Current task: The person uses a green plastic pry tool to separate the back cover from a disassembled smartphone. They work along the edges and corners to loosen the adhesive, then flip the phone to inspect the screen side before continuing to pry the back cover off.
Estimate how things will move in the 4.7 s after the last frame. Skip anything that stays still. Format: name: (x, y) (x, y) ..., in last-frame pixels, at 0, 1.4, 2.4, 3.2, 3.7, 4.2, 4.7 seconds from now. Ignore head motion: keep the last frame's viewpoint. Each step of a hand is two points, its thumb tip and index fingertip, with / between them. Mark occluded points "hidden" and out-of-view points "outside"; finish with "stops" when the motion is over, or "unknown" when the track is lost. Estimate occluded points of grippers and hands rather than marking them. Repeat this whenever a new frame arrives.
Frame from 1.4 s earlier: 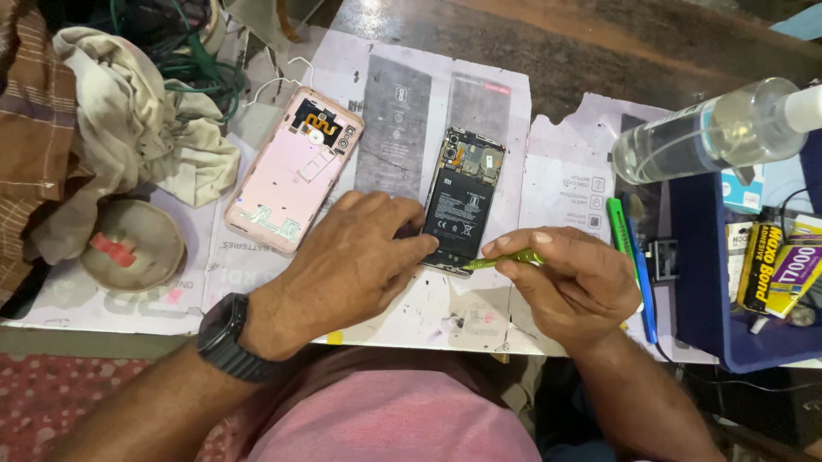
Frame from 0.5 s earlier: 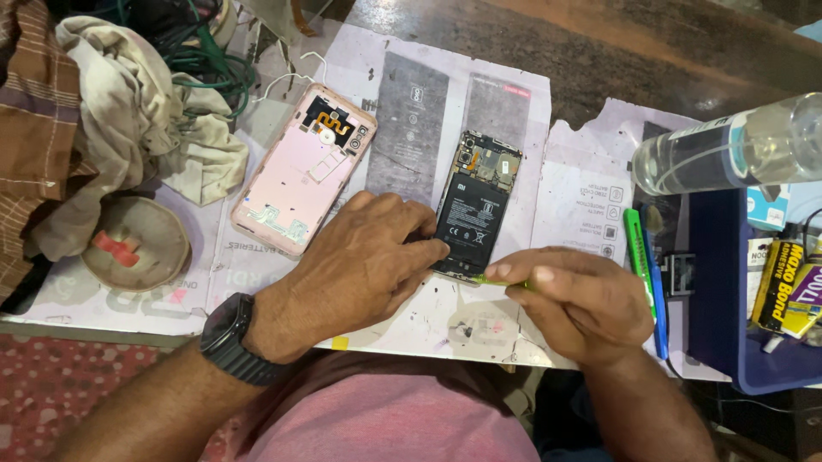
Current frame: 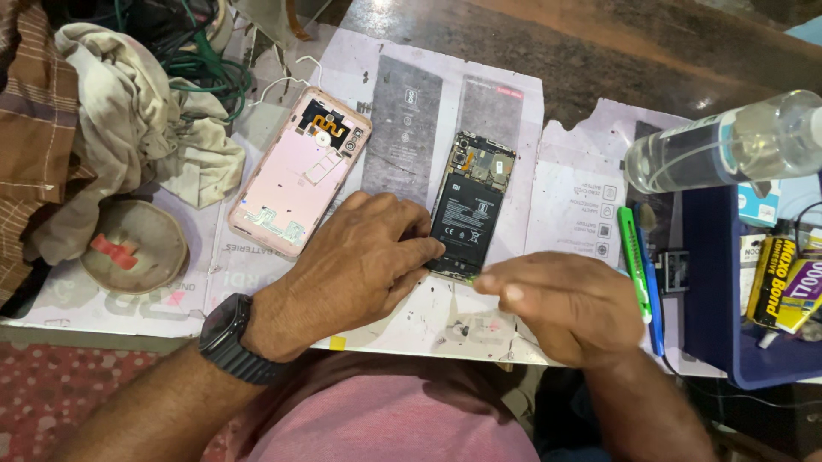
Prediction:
right hand: (507, 294)/(505, 282) (497, 311)/(510, 294) (498, 300)/(508, 290) (507, 285)/(507, 271) (504, 287)/(507, 271) (502, 288)/(510, 270) (495, 290)/(504, 271)

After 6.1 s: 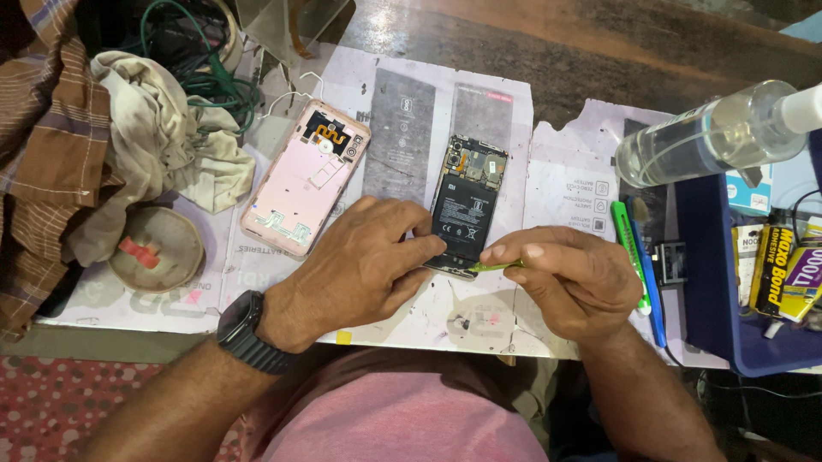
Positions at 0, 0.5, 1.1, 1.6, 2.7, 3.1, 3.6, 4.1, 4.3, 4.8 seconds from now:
green precision screwdriver: (501, 266) (494, 268) (492, 268) (495, 269) (526, 258) (546, 251) (547, 260) (544, 261) (543, 261) (542, 268)
left hand: (428, 279)/(437, 252) (424, 277)/(433, 251) (425, 277)/(434, 251) (424, 276)/(433, 250) (386, 261)/(371, 266) (276, 231)/(271, 220) (443, 275)/(445, 251) stops
right hand: (514, 268)/(528, 249) (506, 272)/(516, 252) (501, 267)/(513, 252) (507, 273)/(519, 252) (539, 256)/(567, 232) (572, 246)/(612, 217) (552, 262)/(589, 236) (544, 267)/(586, 237) (536, 268)/(572, 239) (537, 274)/(573, 251)

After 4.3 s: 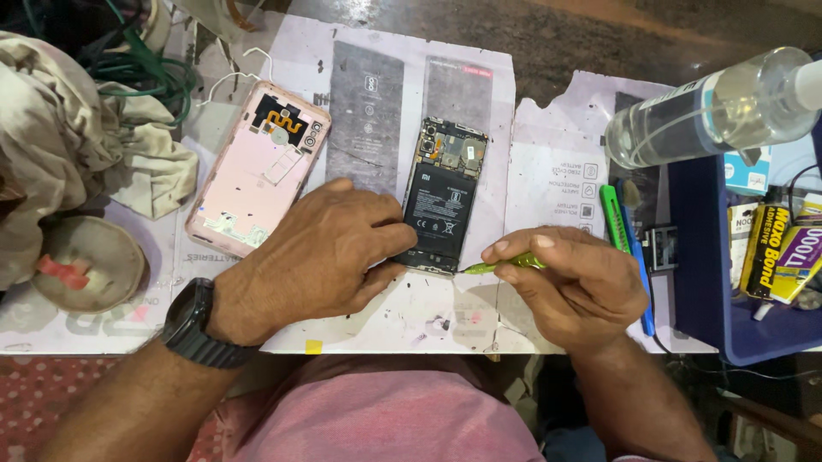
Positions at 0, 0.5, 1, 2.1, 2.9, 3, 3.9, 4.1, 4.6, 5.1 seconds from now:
green precision screwdriver: (509, 263) (507, 272) (483, 272) (481, 278) (478, 268) (479, 268) (480, 272) (480, 271) (480, 268) (484, 266)
left hand: (398, 276)/(397, 254) (398, 279)/(398, 255) (411, 269)/(389, 256) (407, 269)/(388, 252) (410, 266)/(394, 244) (409, 267)/(393, 245) (409, 267)/(393, 245) (410, 266)/(392, 246) (410, 265)/(394, 243) (391, 262)/(390, 243)
right hand: (502, 269)/(538, 241) (503, 276)/(539, 254) (479, 278)/(496, 256) (494, 284)/(503, 279) (500, 266)/(495, 255) (497, 267)/(493, 255) (488, 274)/(491, 257) (482, 285)/(493, 264) (485, 289)/(495, 268) (491, 273)/(498, 255)

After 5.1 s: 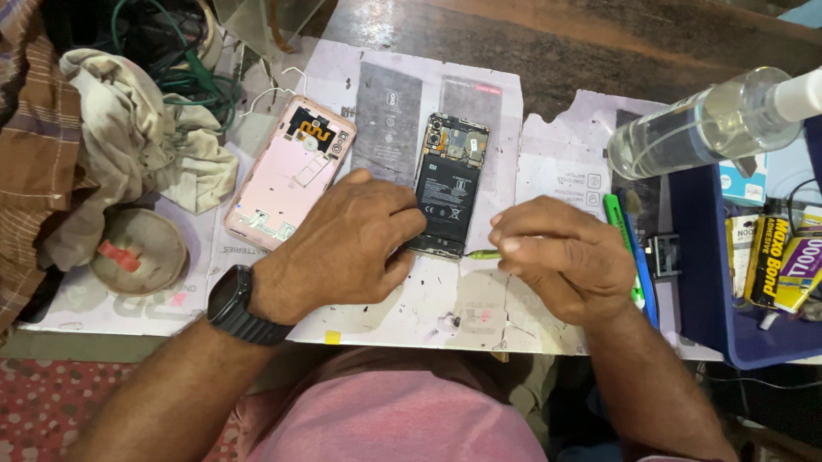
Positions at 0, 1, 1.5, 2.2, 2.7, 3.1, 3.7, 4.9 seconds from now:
right hand: (498, 262)/(504, 243) (497, 266)/(506, 241) (500, 271)/(506, 248) (505, 268)/(507, 247) (502, 270)/(505, 251) (502, 269)/(506, 244) (503, 262)/(506, 240) (510, 252)/(520, 223)

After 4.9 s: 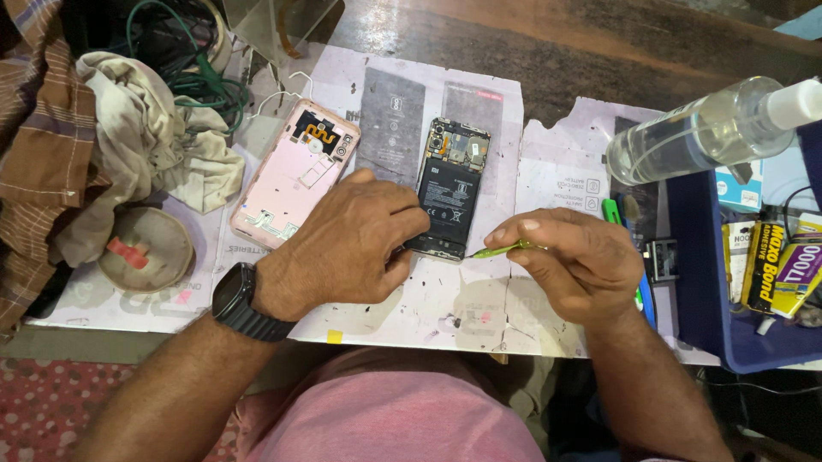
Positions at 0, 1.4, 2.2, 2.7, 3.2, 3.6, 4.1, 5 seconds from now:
right hand: (512, 253)/(523, 224) (511, 255)/(524, 229) (504, 258)/(514, 232) (511, 256)/(525, 231) (501, 262)/(513, 240) (520, 244)/(550, 213) (510, 250)/(536, 219) (499, 262)/(530, 233)

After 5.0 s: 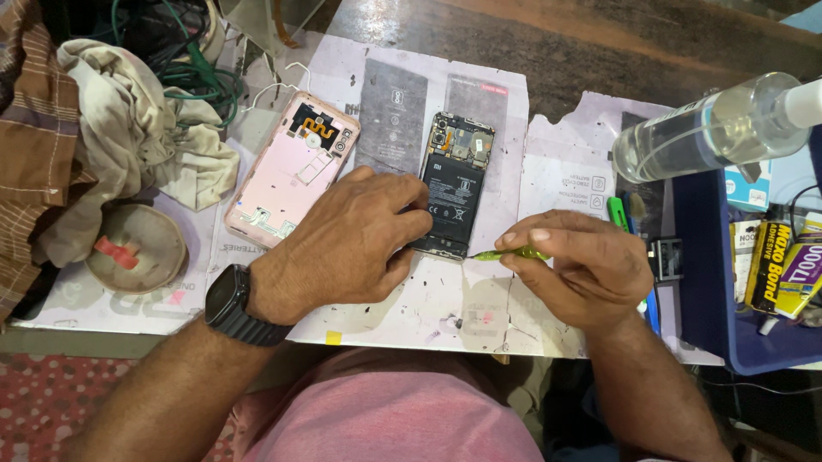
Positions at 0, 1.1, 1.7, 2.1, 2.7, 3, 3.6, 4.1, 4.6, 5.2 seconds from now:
green precision screwdriver: (511, 254) (499, 260) (494, 260) (498, 256) (497, 258) (497, 259) (499, 256) (500, 252) (504, 252) (527, 237)
right hand: (504, 260)/(537, 231) (500, 283)/(522, 255) (501, 274)/(510, 254) (510, 260)/(515, 242) (501, 274)/(515, 256) (503, 273)/(515, 252) (509, 266)/(513, 243) (515, 253)/(517, 238) (515, 250)/(524, 233) (534, 243)/(556, 207)

